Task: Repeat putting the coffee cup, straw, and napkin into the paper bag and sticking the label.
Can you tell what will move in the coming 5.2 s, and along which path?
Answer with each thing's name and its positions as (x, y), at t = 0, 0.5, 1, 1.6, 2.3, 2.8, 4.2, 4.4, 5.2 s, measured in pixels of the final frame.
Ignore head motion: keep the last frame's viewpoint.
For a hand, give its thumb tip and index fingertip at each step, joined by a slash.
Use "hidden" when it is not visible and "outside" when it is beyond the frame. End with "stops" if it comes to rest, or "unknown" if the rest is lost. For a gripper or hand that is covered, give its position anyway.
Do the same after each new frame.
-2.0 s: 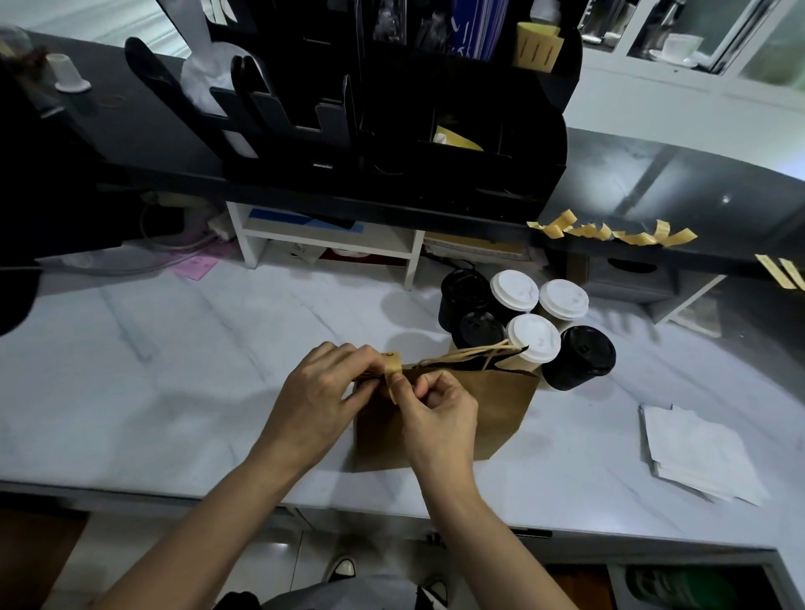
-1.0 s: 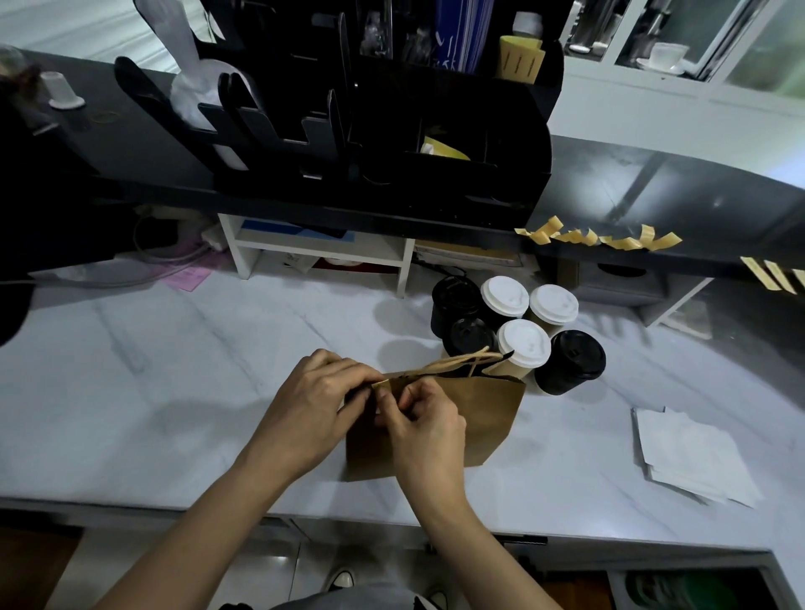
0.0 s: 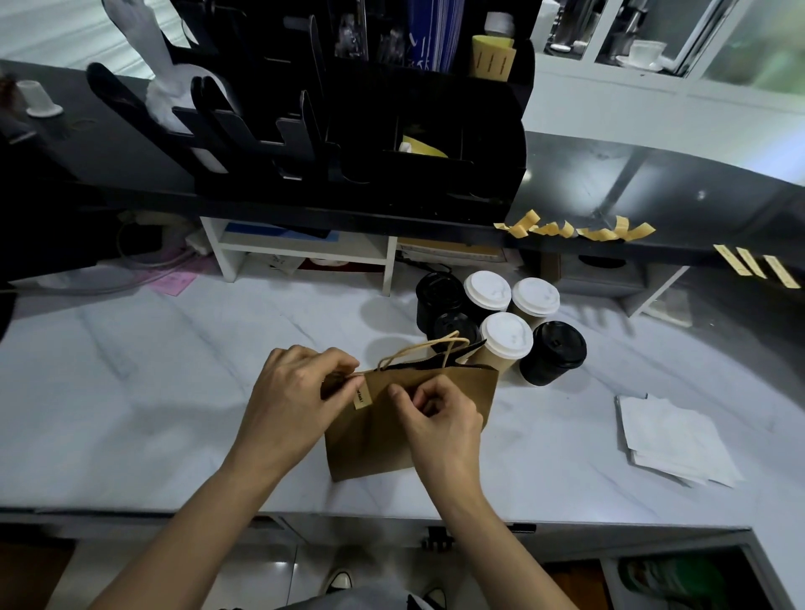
brown paper bag: (402, 413) (396, 412) (383, 404) (383, 400) (387, 395) (395, 391) (387, 388) stops
tan sticker label: (361, 392) (350, 388) (333, 379) (328, 371) (334, 371) stops
tan sticker label: (511, 229) (511, 229) (511, 229) (511, 229) (511, 229) (511, 229) (467, 292) (457, 314) (449, 343)
left hand: (356, 384)/(355, 371) (337, 382)/(344, 378) (328, 360)/(319, 354) (416, 381)/(425, 335) (433, 360)/(429, 308) (434, 359)/(431, 314) (428, 351)/(428, 319) (430, 352)/(430, 321) (433, 356)/(428, 343)
right hand: (395, 385)/(414, 410) (460, 372)/(483, 370) (457, 373)/(462, 366) (460, 370)/(456, 339) (471, 349)/(466, 345) (515, 215)/(500, 249) (471, 312)/(468, 308) (463, 336)/(461, 329) (448, 352)/(474, 355)

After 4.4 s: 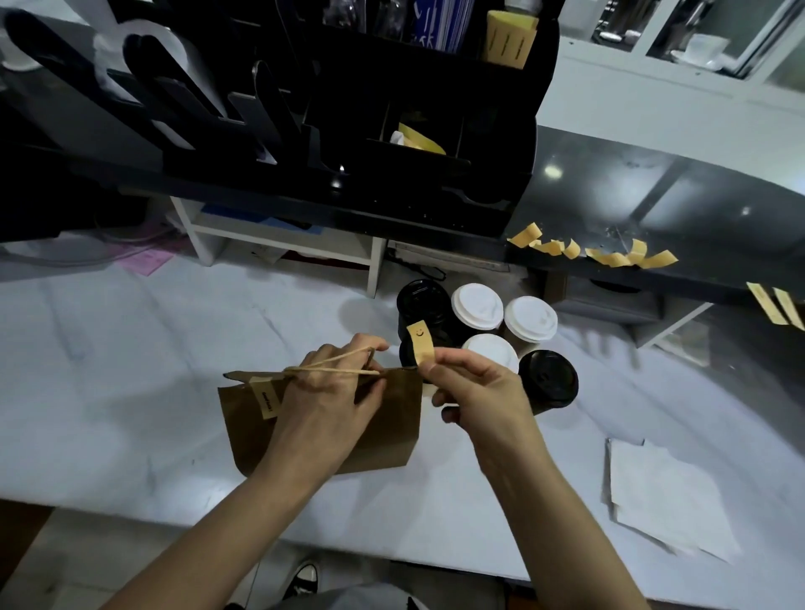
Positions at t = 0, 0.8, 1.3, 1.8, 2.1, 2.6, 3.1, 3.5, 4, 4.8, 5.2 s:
tan sticker label: (265, 397) (266, 401) (267, 400) (267, 401) (268, 401) (267, 400) (266, 394) (264, 390) (259, 382) (271, 389) (270, 341)
tan sticker label: (421, 342) (407, 375) (399, 376) (401, 388) (402, 388) (400, 392) (399, 391) (394, 392) (387, 394) (393, 396) (383, 358)
left hand: (384, 382)/(387, 347) (386, 389)/(379, 374) (384, 387)/(399, 368) (392, 380)/(409, 372) (392, 381)/(407, 375) (400, 375)/(403, 381) (399, 378)/(401, 381) (402, 384)/(401, 386) (324, 391)/(346, 375) (215, 423)/(235, 402) (225, 407)/(229, 378)
right hand: (423, 369)/(422, 360) (404, 386)/(434, 392) (399, 389)/(433, 394) (397, 388)/(430, 393) (393, 394)/(428, 400) (395, 403)/(416, 400) (393, 407)/(399, 411) (392, 408)/(395, 411) (391, 406)/(394, 412) (373, 437)/(390, 417) (361, 435)/(388, 408)

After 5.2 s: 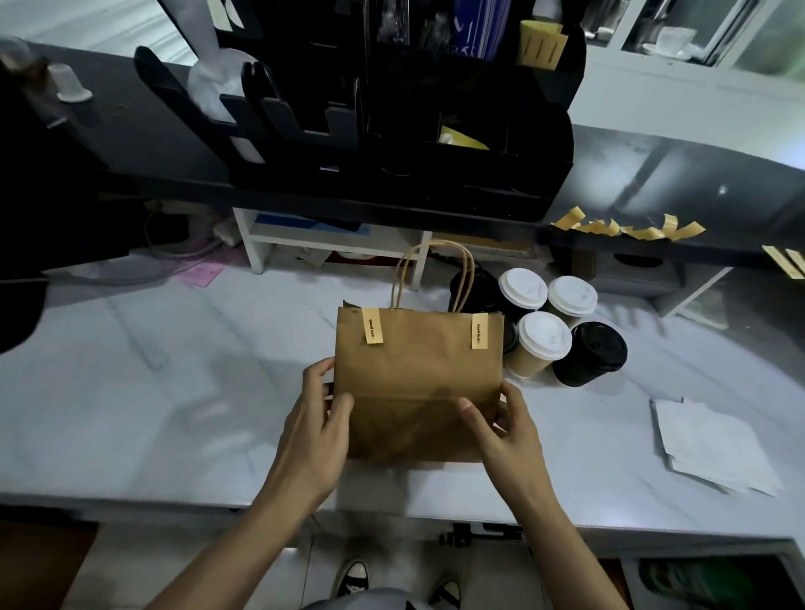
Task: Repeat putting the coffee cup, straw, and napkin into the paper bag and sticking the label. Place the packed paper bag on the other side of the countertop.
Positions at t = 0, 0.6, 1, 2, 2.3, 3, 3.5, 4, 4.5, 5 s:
brown paper bag: (418, 384) (470, 377) (566, 411) outside outside hidden hidden hidden hidden hidden
tan sticker label: (372, 326) (431, 300) (536, 323) outside outside hidden hidden hidden hidden hidden
tan sticker label: (479, 331) (556, 326) (695, 378) outside hidden hidden hidden hidden hidden hidden
left hand: (344, 387)/(345, 360) (390, 382)/(387, 330) (477, 404)/(481, 348) outside outside unknown
right hand: (462, 402)/(478, 379) (525, 408)/(562, 373) (621, 456)/(701, 426) outside unknown

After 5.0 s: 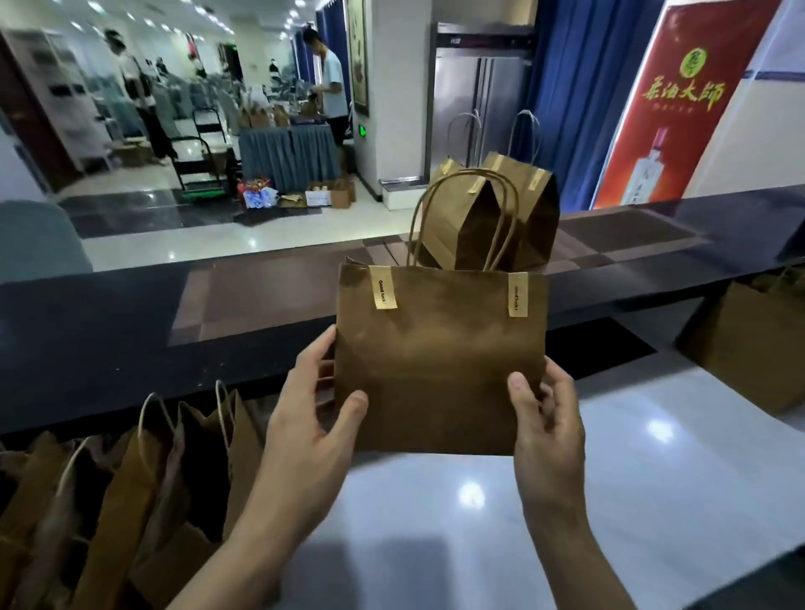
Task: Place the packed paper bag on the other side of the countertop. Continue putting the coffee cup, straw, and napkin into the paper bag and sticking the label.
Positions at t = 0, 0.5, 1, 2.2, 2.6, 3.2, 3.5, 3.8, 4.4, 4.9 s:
brown paper bag: (441, 360) (429, 291) (411, 278) (404, 262) (400, 252) stops
tan sticker label: (382, 287) (390, 217) (378, 212) (400, 180) (396, 174) (391, 173) (391, 173) (391, 173) (391, 173) hidden
tan sticker label: (518, 294) (508, 227) (465, 221) (427, 203) (419, 195) (415, 193) (415, 193) (415, 193) (415, 193) hidden
left hand: (360, 391)/(343, 328) (382, 282)/(361, 235) (382, 263)/(353, 228) (413, 273)/(399, 231) (406, 262)/(392, 223) (400, 266)/(385, 227) (386, 288)/(374, 246) (360, 306)/(344, 261) (260, 352)/(231, 295) (190, 445)/(162, 398)
right hand: (517, 375)/(528, 353) (497, 293)/(514, 276) (455, 279)/(474, 259) (446, 267)/(461, 249) (438, 255)/(453, 239) (434, 254)/(451, 235) (423, 260)/(436, 240) (391, 270)/(403, 249) (268, 308)/(276, 279) (222, 359)/(211, 363)

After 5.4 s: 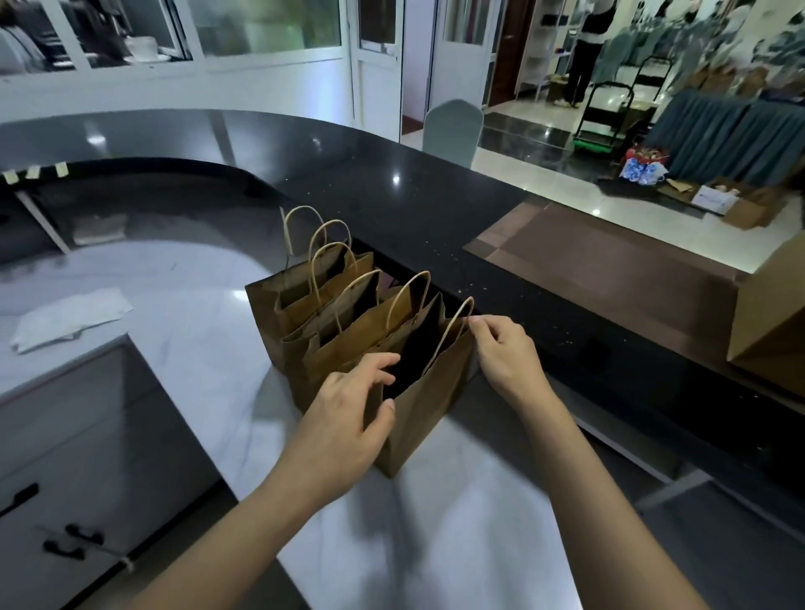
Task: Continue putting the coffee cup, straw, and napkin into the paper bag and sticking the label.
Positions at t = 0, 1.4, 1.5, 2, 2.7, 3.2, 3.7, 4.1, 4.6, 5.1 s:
brown paper bag: (415, 384) (416, 433) (413, 435) (390, 449) (260, 468) (139, 478) outside outside outside outside
left hand: (392, 396)/(400, 351) (347, 435)/(348, 383) (345, 439)/(344, 381) (314, 460)/(303, 389) (155, 535)/(125, 437) (19, 558)/outside outside outside outside outside
right hand: (476, 315)/(465, 336) (488, 395)/(478, 359) (492, 399)/(483, 359) (478, 414)/(474, 363) (342, 431)/(332, 371) (230, 432)/(217, 369) (62, 420)/(42, 362) outside outside outside

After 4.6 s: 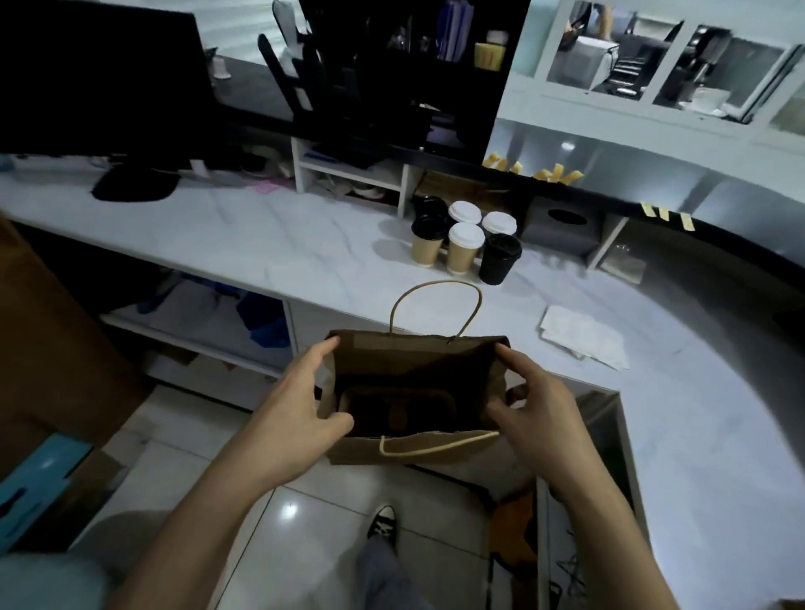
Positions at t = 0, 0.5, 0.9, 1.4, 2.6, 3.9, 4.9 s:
brown paper bag: (413, 397) (381, 313) (383, 258) (370, 234) (348, 187) (353, 190) (356, 188)
tan coffee cup with black lid: (428, 240) (428, 240) (428, 240) (428, 240) (428, 240) (430, 239) (440, 175)
left hand: (347, 411)/(340, 330) (328, 321)/(318, 259) (339, 260)/(330, 215) (329, 235)/(321, 197) (318, 184)/(322, 152) (327, 194)/(321, 153) (330, 194)/(325, 150)
right hand: (487, 396)/(495, 339) (446, 307)/(445, 266) (440, 260)/(438, 225) (422, 237)/(419, 207) (388, 196)/(398, 174) (411, 221)/(435, 208) (421, 154)/(449, 135)

